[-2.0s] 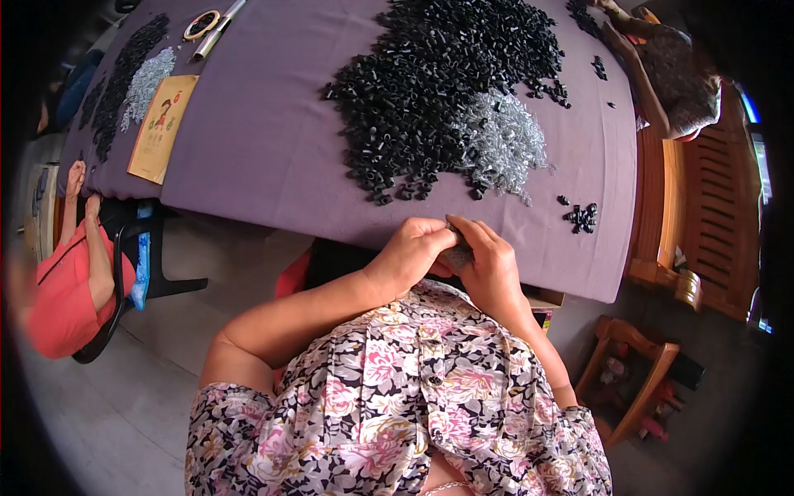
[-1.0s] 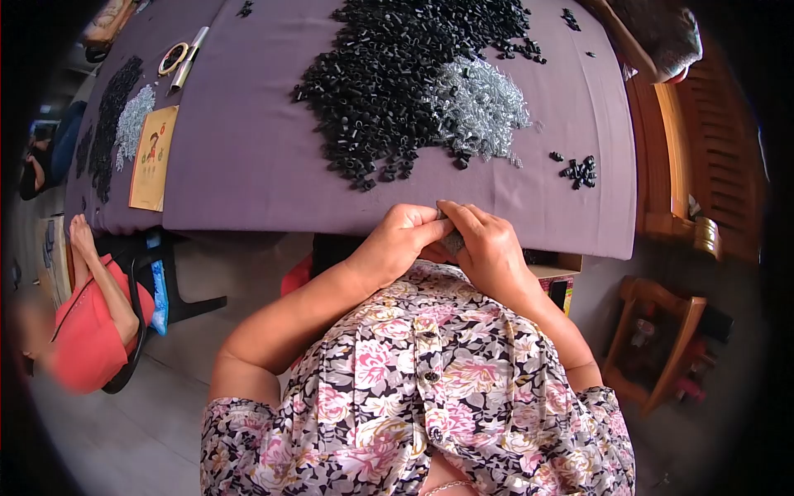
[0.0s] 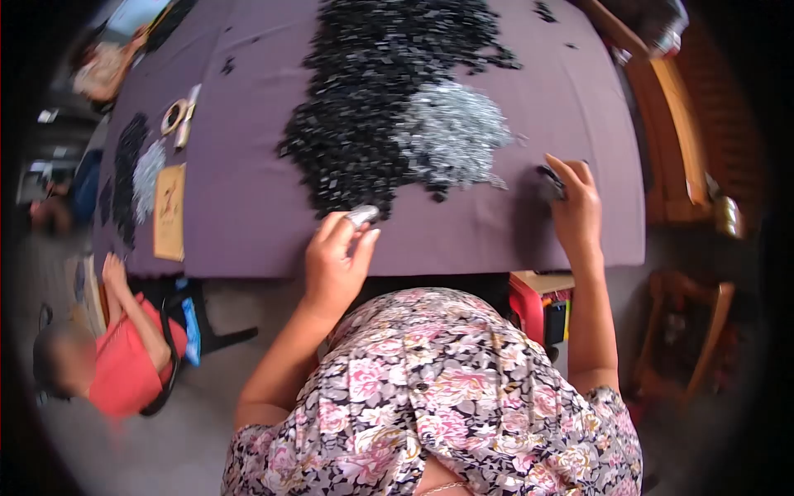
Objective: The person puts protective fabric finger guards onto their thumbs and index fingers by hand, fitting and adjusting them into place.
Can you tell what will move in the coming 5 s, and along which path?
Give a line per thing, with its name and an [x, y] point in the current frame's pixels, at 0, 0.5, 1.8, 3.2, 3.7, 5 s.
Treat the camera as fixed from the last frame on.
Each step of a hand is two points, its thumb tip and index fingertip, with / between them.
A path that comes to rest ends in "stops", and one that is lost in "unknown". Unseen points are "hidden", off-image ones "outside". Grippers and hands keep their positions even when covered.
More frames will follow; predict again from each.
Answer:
small black plastic cap: hidden hidden hidden [414, 259] [393, 255] [412, 253]
left hand: [371, 231]/[370, 214] [369, 226]/[369, 212] [379, 225]/[380, 207] [415, 269]/[419, 255] [392, 260]/[394, 239] [406, 258]/[408, 238]
right hand: [564, 199]/[551, 160] [488, 206]/[473, 184] [483, 213]/[476, 198] [442, 274]/[418, 260] [431, 229]/[413, 212] [425, 255]/[415, 247]

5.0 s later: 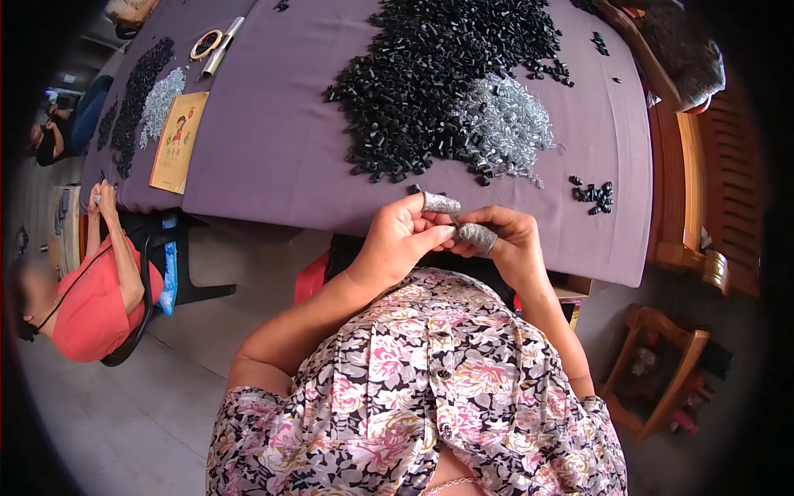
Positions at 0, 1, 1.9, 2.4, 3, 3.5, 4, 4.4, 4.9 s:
small black plastic cap: [454, 227] [459, 221] [458, 216] [463, 218] [466, 208] [463, 217] [463, 213] [463, 209] [472, 215]
left hand: [449, 231]/[453, 211] [456, 228]/[462, 212] [455, 223]/[462, 204] [458, 228]/[466, 208] [461, 214]/[467, 195] [462, 217]/[469, 204] [472, 224]/[472, 227] [466, 215]/[471, 211] [469, 222]/[471, 221]
right hand: [466, 232]/[457, 222] [467, 223]/[466, 215] [470, 227]/[464, 214] [472, 227]/[472, 219] [474, 213]/[472, 209] [468, 234]/[467, 222] [475, 220]/[479, 215] stops

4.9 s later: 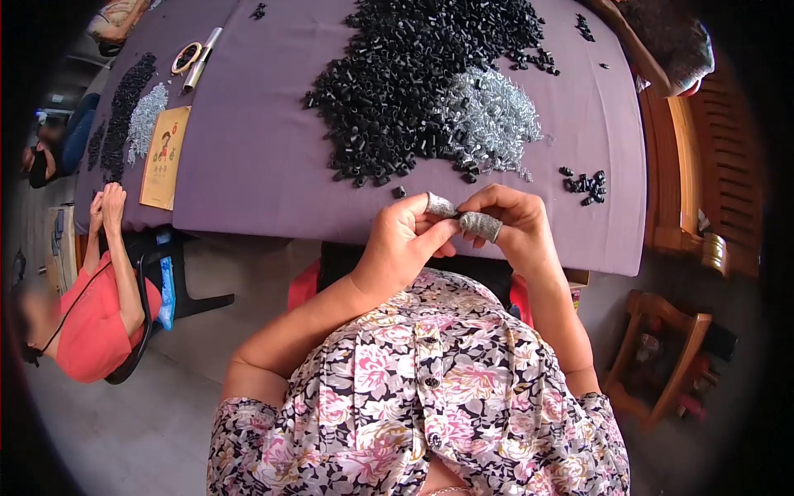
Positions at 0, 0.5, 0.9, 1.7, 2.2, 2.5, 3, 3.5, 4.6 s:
left hand: [454, 224]/[456, 222] [452, 225]/[455, 224] [453, 230]/[456, 227] [452, 227]/[458, 224] [447, 217]/[452, 213] [451, 207]/[464, 201] [444, 212]/[462, 220] [454, 229]/[471, 240] [473, 222]/[485, 234]
right hand: [465, 221]/[464, 211] [469, 228]/[464, 218] [471, 230]/[467, 222] [472, 235]/[462, 216] [466, 235]/[454, 207] [454, 228]/[455, 181] [449, 238]/[454, 197] [452, 265]/[459, 235] [461, 254]/[479, 221]

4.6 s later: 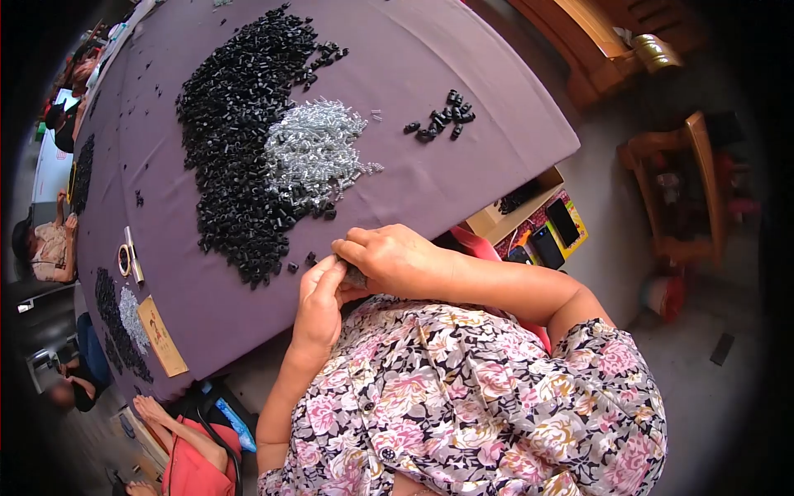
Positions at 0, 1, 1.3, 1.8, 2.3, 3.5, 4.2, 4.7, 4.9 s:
small clear plastic insert: hidden hidden hidden hidden hidden hidden [372, 184] [335, 254] [320, 284]
left hand: [338, 260]/[362, 257] [354, 300]/[378, 291] [293, 269]/[282, 257] [295, 268]/[285, 264] [295, 276]/[287, 275] [290, 284]/[282, 275] [305, 285]/[322, 272] [317, 291]/[320, 269] [319, 302]/[313, 272]
right hand: [354, 288]/[344, 254] [391, 266]/[377, 250] [434, 146]/[412, 116] [417, 161]/[388, 140] [421, 195]/[387, 182] [381, 166]/[376, 159] [387, 190]/[376, 182] [338, 286]/[325, 275] [335, 285]/[321, 275]

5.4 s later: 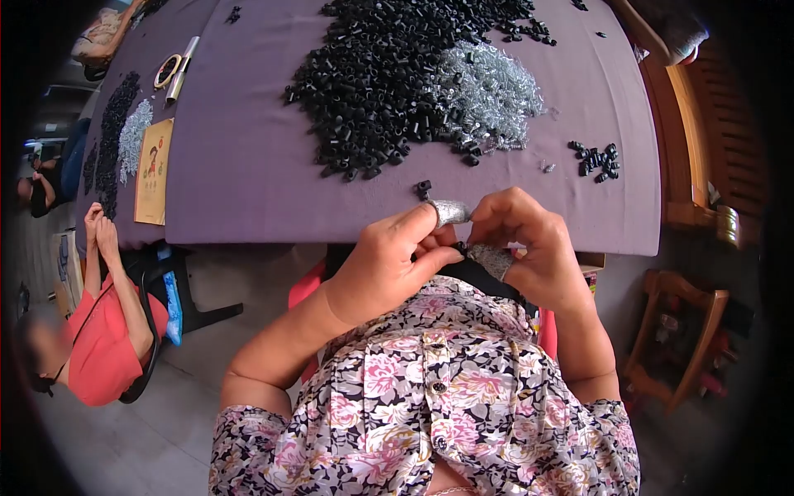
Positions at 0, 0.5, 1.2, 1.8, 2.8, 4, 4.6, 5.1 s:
small black plastic cap: [460, 248] [468, 263] [456, 254] hidden [390, 230] [431, 228] [434, 225] hidden
left hand: [455, 254]/[456, 218] [455, 270]/[461, 251] [449, 264]/[452, 245] [441, 268]/[447, 245] [387, 236]/[393, 229] [427, 236]/[436, 230] [426, 224]/[437, 221] [415, 219]/[432, 213]
right hand: [478, 254]/[479, 216] [496, 275]/[474, 219] [473, 263]/[466, 229] [465, 283]/[432, 254] [445, 202]/[420, 183] [450, 239]/[440, 223] [454, 253]/[439, 218] [436, 237]/[414, 196]

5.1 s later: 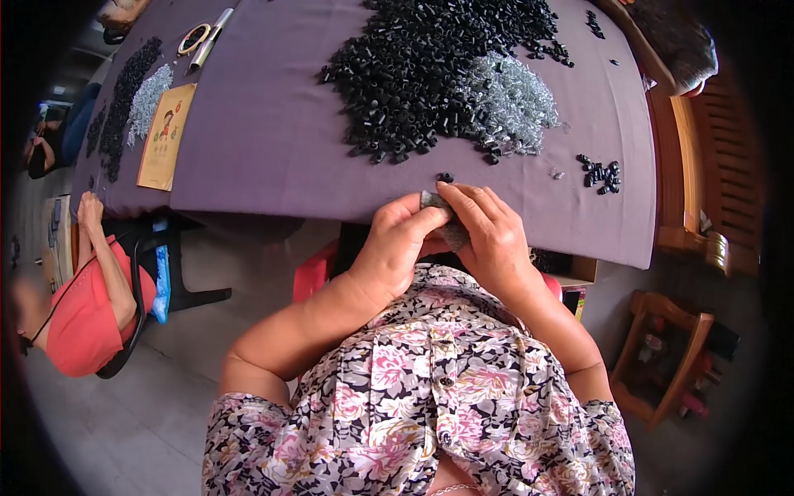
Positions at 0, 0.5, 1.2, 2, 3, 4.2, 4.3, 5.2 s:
left hand: [441, 207]/[457, 204] [457, 207]/[474, 221] [462, 211]/[479, 228] [464, 224]/[475, 236] [457, 218]/[476, 216] [483, 247]/[496, 254] [483, 255]/[491, 262] [450, 189]/[452, 163]
right hand: [457, 229]/[445, 184] [470, 231]/[457, 188] [479, 243]/[457, 188] [495, 242]/[474, 213] [470, 235]/[459, 192] [493, 260]/[476, 219] [494, 263]/[476, 221] [590, 200]/[591, 166]

